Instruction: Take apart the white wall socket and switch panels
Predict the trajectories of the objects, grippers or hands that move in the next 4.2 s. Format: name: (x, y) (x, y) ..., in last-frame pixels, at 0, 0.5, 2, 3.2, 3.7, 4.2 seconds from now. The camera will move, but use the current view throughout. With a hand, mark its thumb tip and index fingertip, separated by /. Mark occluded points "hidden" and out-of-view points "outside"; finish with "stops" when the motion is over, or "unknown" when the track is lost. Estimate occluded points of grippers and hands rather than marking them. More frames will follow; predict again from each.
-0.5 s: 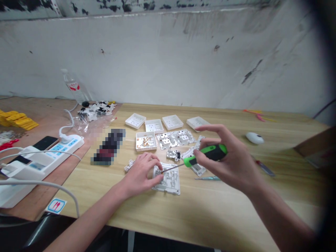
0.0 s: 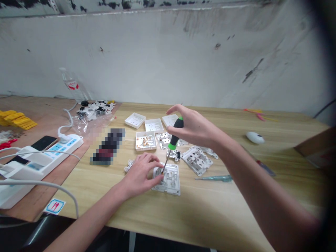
green and black screwdriver: (174, 141) (174, 140) (196, 148) (195, 152) (179, 157) (182, 154)
left hand: (163, 177)/(165, 169) (163, 177)/(165, 169) (165, 183)/(168, 170) (163, 180)/(167, 172) (166, 189)/(167, 173) (166, 190)/(166, 173)
right hand: (168, 128)/(167, 116) (169, 128)/(175, 127) (194, 137)/(195, 130) (190, 150)/(191, 134) (175, 157)/(181, 154) (178, 152)/(181, 152)

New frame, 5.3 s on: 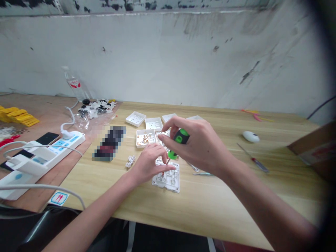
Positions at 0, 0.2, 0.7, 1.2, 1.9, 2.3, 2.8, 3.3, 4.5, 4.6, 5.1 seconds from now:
green and black screwdriver: (177, 143) (175, 143) (174, 145) (172, 145) (181, 142) (197, 138) (217, 135) (217, 141) (176, 143) (175, 139) (170, 125)
white socket base panel: (166, 176) (168, 175) (168, 175) (168, 175) (168, 175) (168, 175) (168, 175) (171, 173) (157, 148) (156, 146) (155, 129)
left hand: (175, 167)/(167, 162) (170, 164)/(171, 165) (171, 165)/(169, 165) (170, 166)/(166, 164) (168, 171)/(169, 165) (164, 160)/(164, 160) (162, 163)/(164, 160) (170, 189)/(171, 161) (153, 157)/(152, 143) (152, 155)/(151, 141) (142, 147)/(141, 140)
right hand: (162, 135)/(165, 134) (162, 134)/(163, 134) (159, 134)/(161, 135) (159, 135)/(159, 136) (171, 130)/(170, 131) (191, 119)/(189, 121) (216, 118)/(216, 118) (221, 124)/(222, 124) (165, 146)/(172, 154) (163, 144)/(169, 149) (161, 130)/(166, 134)

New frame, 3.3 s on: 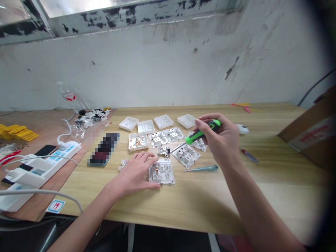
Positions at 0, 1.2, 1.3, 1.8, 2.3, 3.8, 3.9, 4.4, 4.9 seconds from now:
green and black screwdriver: (195, 137) (162, 142) (161, 138) (157, 126) (149, 136) (170, 178) (174, 174) (175, 153) (175, 153)
white socket base panel: (161, 172) (145, 149) (144, 148) (144, 132) (139, 137) (152, 171) stops
left hand: (161, 187)/(161, 160) (142, 158)/(141, 145) (141, 156)/(140, 143) (134, 150)/(133, 143) (133, 151)/(134, 148) (134, 139)/(135, 138) (136, 139)/(136, 138) (135, 142)/(135, 141) (138, 142)/(140, 137)
right hand: (196, 120)/(199, 120) (151, 146)/(160, 153) (149, 145)/(156, 149) (149, 131)/(154, 135) (148, 136)/(148, 135) (163, 179)/(161, 170) (165, 174)/(165, 166) (169, 155)/(172, 149) (171, 157)/(171, 150)

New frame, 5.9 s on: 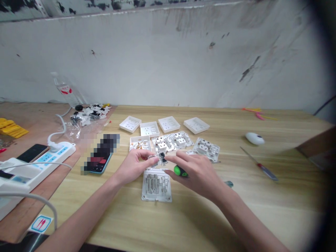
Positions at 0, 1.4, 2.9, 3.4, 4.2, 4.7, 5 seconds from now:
green and black screwdriver: (182, 172) (178, 174) (190, 175) (225, 162) (248, 161) stops
white socket base panel: (157, 185) (157, 185) (131, 164) (123, 161) stops
white socket base panel: (162, 143) (162, 143) (162, 143) (166, 143) (157, 161) (155, 165) (154, 167)
teal tester screwdriver: (227, 184) (227, 184) (227, 184) (227, 184) (214, 193) (209, 184) (185, 176)
black and white socket inner module: (159, 159) (157, 157) (130, 155) (125, 155) stops
left hand: (159, 158)/(160, 162) (156, 157)/(158, 154) (138, 165)/(141, 152) (168, 149)/(168, 139) (151, 173)/(161, 156) (155, 168)/(156, 144) (159, 173)/(156, 148)
right hand: (169, 168)/(167, 161) (168, 170)/(161, 155) (181, 169)/(183, 164) (223, 167)/(214, 152) (216, 193)/(209, 186) (200, 180)/(195, 176) (183, 172)/(179, 170)

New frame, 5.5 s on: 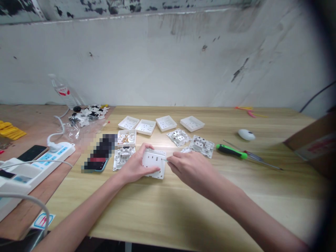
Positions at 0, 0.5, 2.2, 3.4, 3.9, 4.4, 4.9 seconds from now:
white socket base panel: (154, 164) (153, 163) (154, 160) (155, 159) (152, 157) (155, 160) (171, 183)
teal tester screwdriver: (166, 160) hidden hidden (158, 175) (159, 174) (160, 173) (196, 181)
left hand: (159, 169)/(154, 150) (158, 167)/(154, 150) (156, 152)/(156, 149) (155, 150)/(156, 148) (151, 147)/(152, 146) (154, 149)/(155, 148) (163, 188)/(174, 184)

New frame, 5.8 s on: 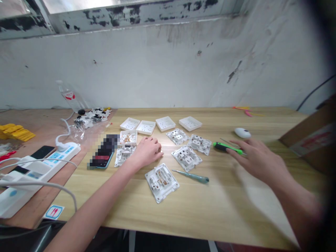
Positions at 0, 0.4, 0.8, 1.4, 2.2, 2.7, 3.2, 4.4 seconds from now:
green and black screwdriver: (233, 150) (233, 150) (231, 149) (238, 129) (198, 137) (199, 138) (199, 138) (197, 140)
left hand: (163, 153)/(161, 152) (155, 154)/(158, 152) (154, 157)/(153, 152) (162, 152)/(159, 149) (167, 166)/(171, 166) (173, 174)/(173, 174) (169, 176)/(173, 179) (170, 175)/(174, 177)
right hand: (227, 148)/(228, 143) (235, 155)/(236, 150) (225, 150)/(228, 147) (234, 129)/(235, 116) (198, 138)/(206, 122) (199, 137)/(207, 123) (198, 138)/(207, 124) (195, 141)/(204, 125)

